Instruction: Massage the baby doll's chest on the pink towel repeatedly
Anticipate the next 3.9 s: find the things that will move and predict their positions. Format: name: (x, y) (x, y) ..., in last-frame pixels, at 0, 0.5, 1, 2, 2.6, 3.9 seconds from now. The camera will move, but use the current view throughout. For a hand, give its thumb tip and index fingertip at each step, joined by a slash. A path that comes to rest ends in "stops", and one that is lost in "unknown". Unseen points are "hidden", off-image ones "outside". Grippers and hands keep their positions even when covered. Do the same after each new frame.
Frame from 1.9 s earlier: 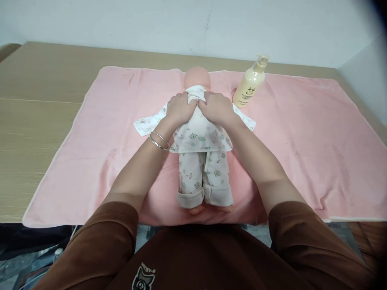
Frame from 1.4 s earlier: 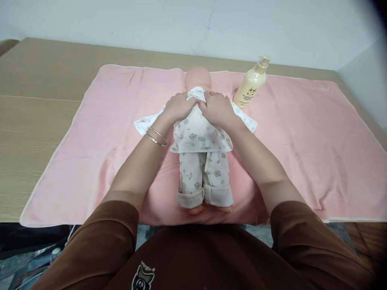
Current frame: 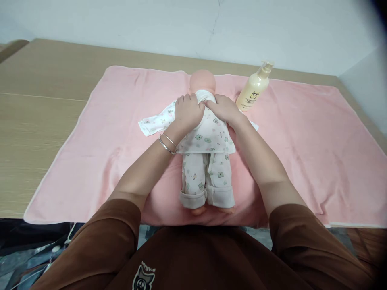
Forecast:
right hand: (205, 100)/(209, 102) (205, 101)/(208, 101) (205, 100)/(209, 99) (210, 93)/(209, 87) (195, 109)/(199, 94) (302, 56)/(297, 29)

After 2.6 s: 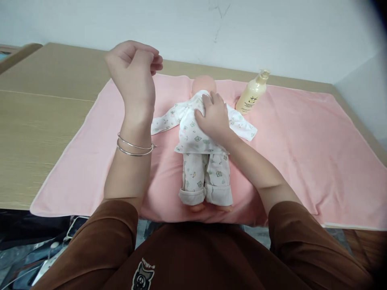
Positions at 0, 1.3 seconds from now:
left hand: (151, 62)/(161, 55) (229, 59)/(238, 69)
right hand: (197, 111)/(201, 97) (296, 65)/(290, 42)

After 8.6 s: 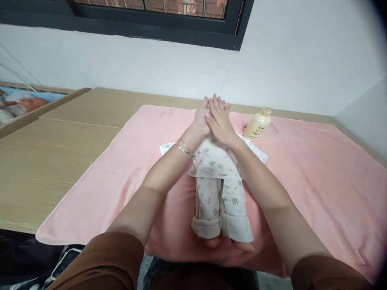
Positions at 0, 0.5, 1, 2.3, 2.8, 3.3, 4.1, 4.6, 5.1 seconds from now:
left hand: (209, 96)/(228, 93) (210, 98)/(224, 90) (201, 88)/(222, 93) (210, 128)/(211, 125) (208, 133)/(214, 129) (213, 132)/(214, 129) (216, 134)/(216, 137) (218, 132)/(214, 135) (220, 139)/(218, 138)
right hand: (205, 114)/(209, 99) (202, 116)/(207, 101) (201, 121)/(211, 101) (215, 134)/(219, 125) (217, 132)/(221, 127) (221, 128)/(221, 129) (218, 134)/(219, 139) (220, 131)/(222, 136) (223, 129)/(222, 133)

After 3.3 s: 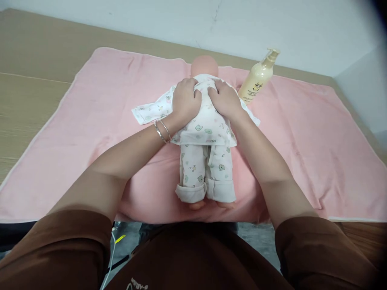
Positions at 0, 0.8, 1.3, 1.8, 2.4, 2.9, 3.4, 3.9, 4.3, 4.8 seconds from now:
left hand: (198, 90)/(200, 86) (203, 93)/(203, 98) (205, 90)/(200, 96) (207, 100)/(205, 100) (205, 89)/(201, 91) (200, 91)/(198, 90) (202, 92)/(199, 92) (203, 91)/(199, 92) (203, 89)/(200, 92) (198, 89)/(200, 92)
right hand: (208, 84)/(209, 87) (204, 91)/(206, 101) (207, 87)/(210, 97) (211, 86)/(210, 93) (208, 90)/(208, 96) (210, 88)/(210, 95) (209, 87)/(209, 90) (205, 90)/(206, 100) (208, 99)/(204, 102) (206, 96)/(203, 98)

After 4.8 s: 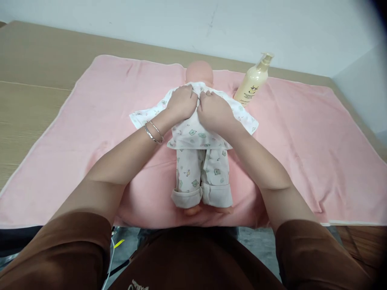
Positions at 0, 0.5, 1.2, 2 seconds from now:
left hand: (194, 93)/(196, 96) (199, 95)/(198, 96) (198, 98)/(197, 100) (192, 83)/(192, 86)
right hand: (202, 101)/(199, 102) (201, 94)/(201, 87) (203, 92)/(205, 94) (193, 101)/(189, 87)

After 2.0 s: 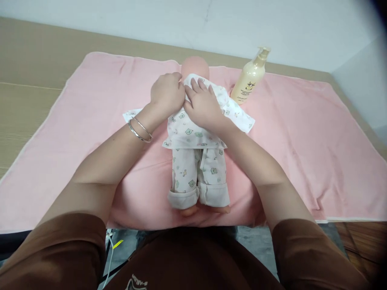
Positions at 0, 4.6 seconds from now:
baby doll in white patterned pajamas: (197, 134) (200, 126)
left hand: (186, 80)/(186, 83) (184, 91)/(192, 87)

